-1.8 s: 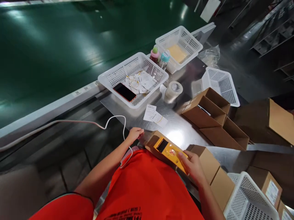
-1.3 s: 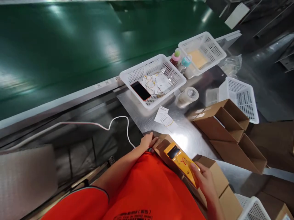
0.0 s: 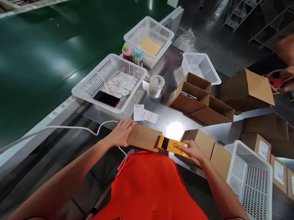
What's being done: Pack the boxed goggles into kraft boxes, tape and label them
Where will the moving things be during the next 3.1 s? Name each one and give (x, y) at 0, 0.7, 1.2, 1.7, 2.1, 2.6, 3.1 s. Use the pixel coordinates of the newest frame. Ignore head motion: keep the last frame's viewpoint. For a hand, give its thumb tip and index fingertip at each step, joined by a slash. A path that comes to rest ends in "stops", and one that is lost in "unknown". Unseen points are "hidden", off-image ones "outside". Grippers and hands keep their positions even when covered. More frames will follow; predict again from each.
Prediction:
yellow tape dispenser: (175, 147) (172, 148) (166, 143) (180, 146) (176, 144) (203, 129) (254, 186)
small kraft box: (144, 138) (142, 137) (141, 143) (167, 156) (155, 154) (185, 166) (192, 142)
left hand: (127, 143)/(135, 124) (147, 150)/(156, 132) (149, 150)/(154, 131) (142, 156)/(148, 125) (145, 154)/(156, 129) (155, 159)/(155, 124) (186, 130)/(181, 128)
right hand: (178, 147)/(181, 151) (173, 148)/(181, 153) (166, 142)/(174, 145) (194, 150)/(199, 150) (182, 145)/(192, 149) (208, 136)/(212, 137) (275, 197)/(259, 198)

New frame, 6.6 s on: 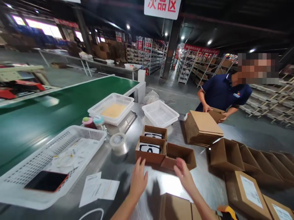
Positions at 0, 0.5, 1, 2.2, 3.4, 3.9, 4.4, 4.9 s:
yellow tape dispenser: (227, 213) (227, 213) (227, 213) (227, 213) (227, 213) (227, 213) outside outside
small kraft box: (151, 151) (137, 186) outside outside outside outside outside outside
left hand: (145, 172)/(145, 161) (130, 198)/(135, 201) outside/(79, 217) outside/(93, 219) outside/(93, 219) outside outside outside

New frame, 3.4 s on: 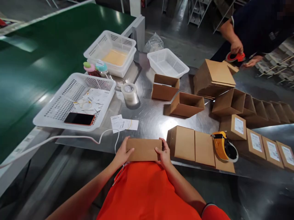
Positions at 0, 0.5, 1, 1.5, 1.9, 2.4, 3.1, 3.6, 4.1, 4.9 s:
yellow tape dispenser: (224, 147) (224, 147) (221, 143) (150, 145) (148, 147) (148, 147) (137, 145) stops
small kraft box: (144, 150) (144, 150) (147, 150) (137, 148) (133, 147) (125, 147) (120, 150) (130, 147) (133, 146) (132, 151)
left hand: (135, 148)/(131, 136) (134, 159)/(142, 150) (136, 160)/(145, 148) (134, 159)/(138, 147) (130, 155)/(133, 147) (123, 141)/(125, 147) (105, 142)/(108, 146) (121, 141)/(123, 145) (122, 143)/(125, 144) (129, 160)/(119, 135)
right hand: (156, 148)/(160, 139) (187, 145)/(192, 139) (222, 149)/(222, 149) (157, 141)/(161, 147) (152, 142)/(157, 148) (151, 142)/(156, 149) (133, 140)/(142, 146) (129, 139)/(139, 144) (127, 139)/(138, 144) (128, 141)/(137, 146)

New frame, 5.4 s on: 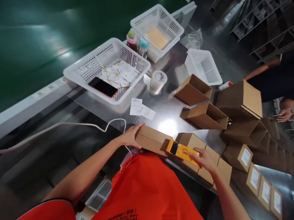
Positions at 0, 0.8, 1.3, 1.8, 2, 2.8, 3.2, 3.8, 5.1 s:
yellow tape dispenser: (184, 153) (177, 153) (195, 164) (173, 151) (166, 147) (252, 164) (243, 182) (249, 189) (252, 184)
small kraft box: (191, 147) (191, 147) (191, 147) (191, 147) (191, 147) (191, 147) (191, 147) (197, 159) (211, 166)
small kraft box: (153, 141) (140, 131) (142, 132) (142, 133) (142, 134) (185, 146) (198, 155) (196, 159) (203, 155)
left hand: (140, 147)/(145, 124) (139, 141)/(155, 127) (139, 141)/(155, 128) (140, 143)/(155, 128) (141, 144)/(155, 130) (172, 146)/(166, 119) (177, 157)/(178, 129) (183, 157)/(175, 129) (195, 151)/(190, 141)
right hand: (186, 152)/(193, 157) (177, 152)/(180, 156) (194, 162)/(198, 168) (168, 147)/(171, 147) (163, 144)/(166, 144) (256, 170)/(243, 173) (225, 181)/(227, 178) (214, 165)/(204, 151) (238, 176)/(244, 178)

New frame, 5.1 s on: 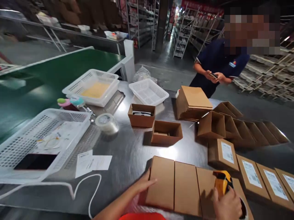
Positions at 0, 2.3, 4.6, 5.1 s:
yellow tape dispenser: (227, 188) (208, 211) (87, 210) outside
small kraft box: (161, 182) (151, 178) stops
small kraft box: (142, 116) (102, 204) hidden (103, 190)
left hand: (157, 180)/(155, 166) (74, 208)/(78, 189) unknown
right hand: (215, 184)/(224, 182) (109, 204)/(121, 185) (115, 200)/(122, 200) (92, 209)/(106, 212)

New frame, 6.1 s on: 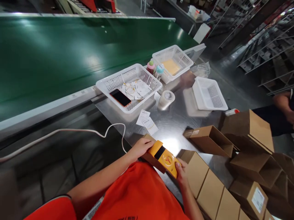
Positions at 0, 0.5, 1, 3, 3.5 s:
yellow tape dispenser: (164, 158) (159, 154) (154, 149) (160, 152) (161, 152)
left hand: (156, 141)/(153, 149) (147, 138)/(144, 142) (129, 128)/(129, 131) (139, 142)/(143, 137) (146, 159)/(148, 131)
right hand: (176, 161)/(175, 169) (169, 157)/(171, 166) (164, 150)/(169, 159) (171, 155)/(174, 164) (171, 155)/(174, 165)

